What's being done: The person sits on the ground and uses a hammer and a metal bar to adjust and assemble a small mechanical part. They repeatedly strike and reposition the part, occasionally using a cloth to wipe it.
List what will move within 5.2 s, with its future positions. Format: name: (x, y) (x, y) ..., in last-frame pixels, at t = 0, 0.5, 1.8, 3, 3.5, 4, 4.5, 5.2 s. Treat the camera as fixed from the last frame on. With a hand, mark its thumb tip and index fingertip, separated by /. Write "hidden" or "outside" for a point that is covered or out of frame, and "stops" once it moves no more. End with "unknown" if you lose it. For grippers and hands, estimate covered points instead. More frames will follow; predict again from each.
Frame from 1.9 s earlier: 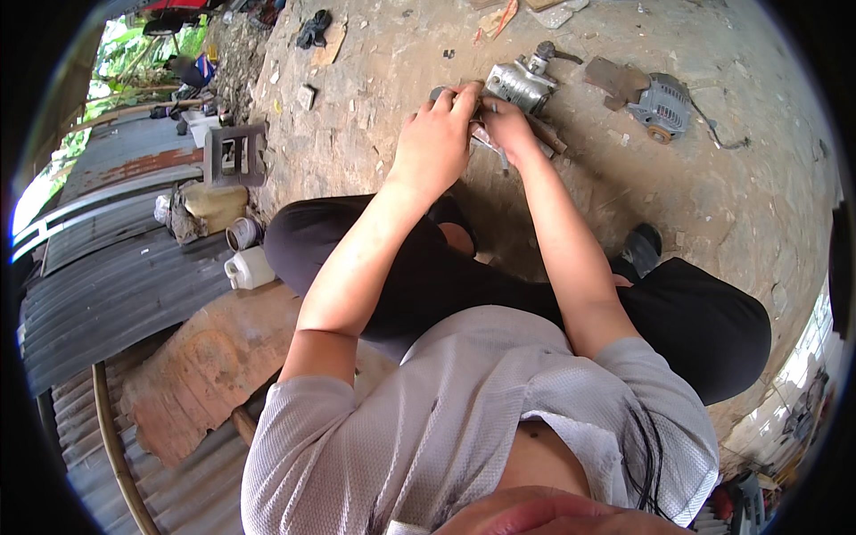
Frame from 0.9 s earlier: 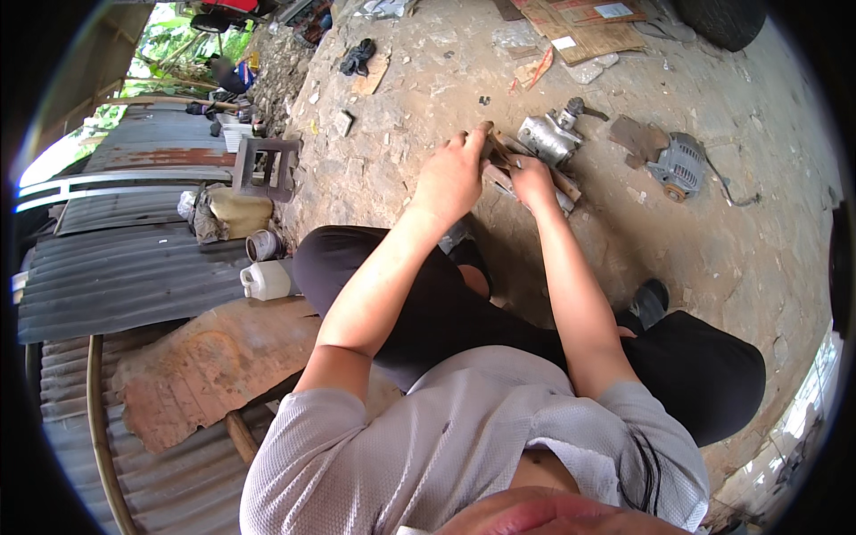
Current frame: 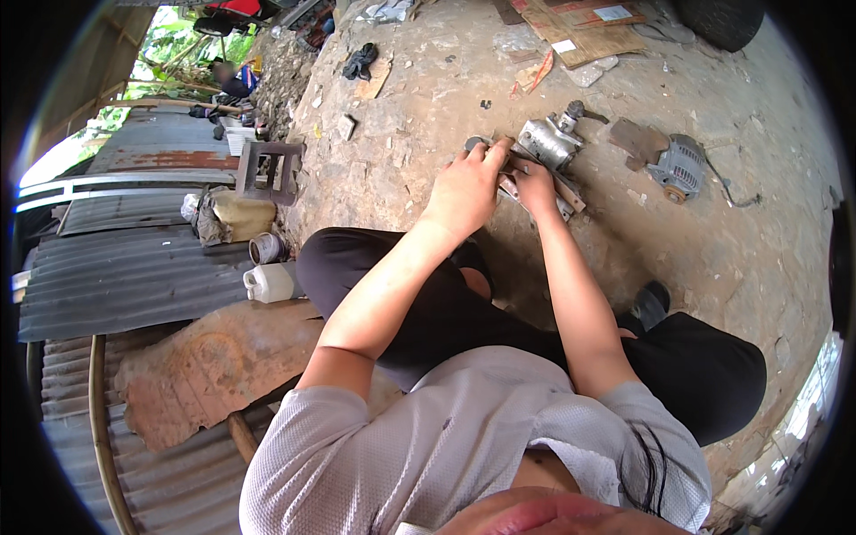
red sandpaper sheet: hidden (503, 159) (501, 155) (508, 154) (477, 141) (508, 153) (479, 145) (477, 143)
small rusty metal part: (507, 159) (488, 149) (484, 149) (498, 156) stops
left hand: (496, 177)/(503, 141) (483, 165)/(486, 130) (479, 167)/(480, 131) (490, 178)/(494, 141) (486, 181)/(487, 145) (489, 185)/(492, 145) (489, 185)/(494, 149) (491, 185)/(495, 151)
right hand: (509, 167)/(498, 160) (502, 163)/(493, 151) (508, 168)/(509, 150) (510, 169)/(503, 146) (496, 168)/(484, 141) (504, 170)/(499, 152) (500, 168)/(488, 142) (502, 174)/(486, 145)

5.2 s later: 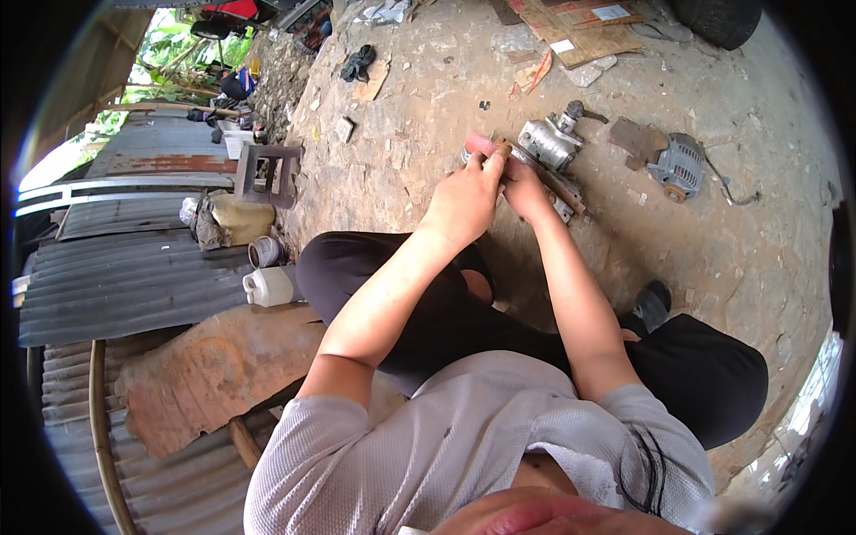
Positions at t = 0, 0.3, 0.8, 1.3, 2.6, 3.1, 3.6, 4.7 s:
red sandpaper sheet: (480, 144) (477, 150) (522, 160) (478, 144) (508, 158) (509, 159) (513, 158) (528, 153)
small rusty metal part: (504, 155) (502, 157) (505, 159) (503, 158) (503, 157) (504, 158) (503, 162) (525, 150)
left hand: (494, 187)/(498, 153) (493, 186)/(499, 152) (506, 193)/(504, 145) (506, 195)/(503, 146) (505, 192)/(502, 144) (504, 192)/(503, 141) (505, 193)/(505, 142) (503, 173)/(531, 129)
right hand: (505, 175)/(489, 147) (505, 176)/(489, 149) (513, 172)/(504, 150) (497, 172)/(485, 147) (498, 170)/(488, 148) (505, 172)/(495, 149) (502, 174)/(493, 145) (518, 167)/(510, 147)

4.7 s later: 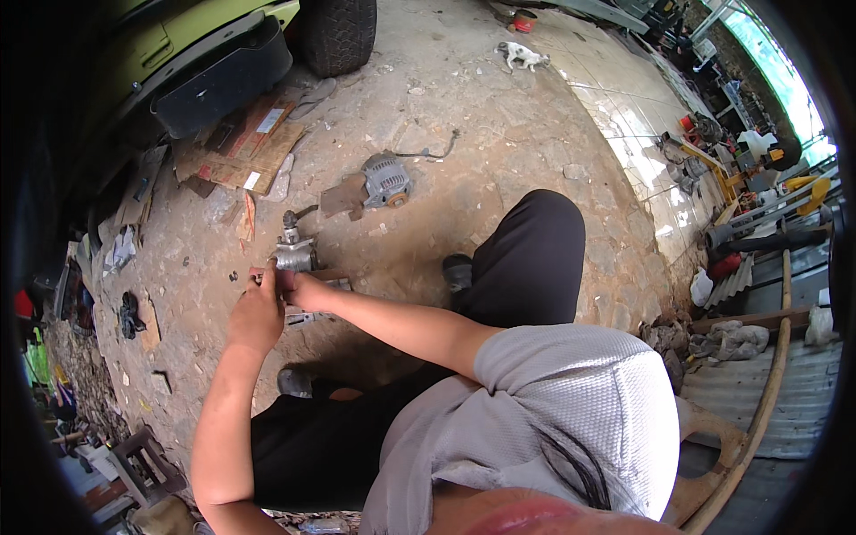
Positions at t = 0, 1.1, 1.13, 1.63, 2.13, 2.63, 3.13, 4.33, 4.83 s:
red sandpaper sheet: (284, 281) (305, 278) (303, 279) (283, 281) (304, 279) (269, 262) (305, 276) (299, 283) (268, 260)
right hand: (286, 297)/(270, 289) (299, 294)/(289, 282) (300, 294)/(287, 281) (289, 297)/(265, 284) (298, 295)/(283, 279) stops

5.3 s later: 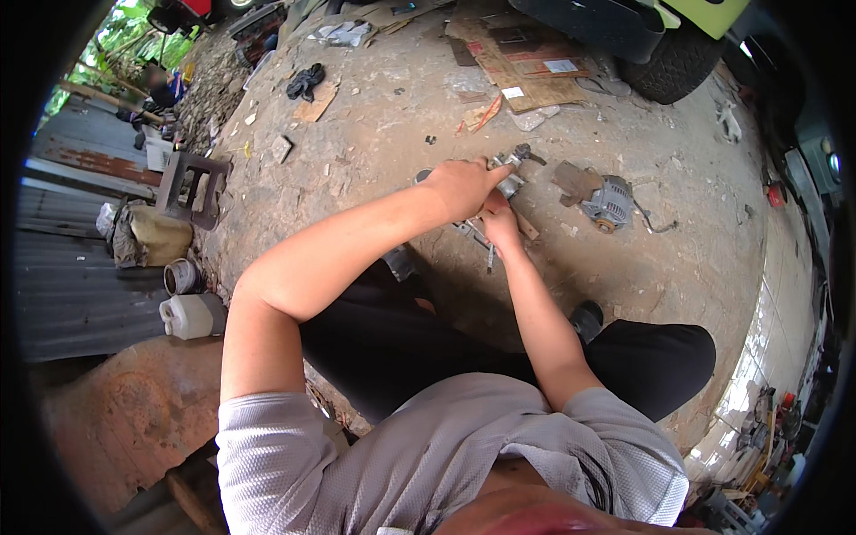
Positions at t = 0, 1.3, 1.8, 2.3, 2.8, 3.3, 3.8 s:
red sandpaper sheet: (494, 202) (488, 197) (472, 155) (490, 198) (485, 190) stops

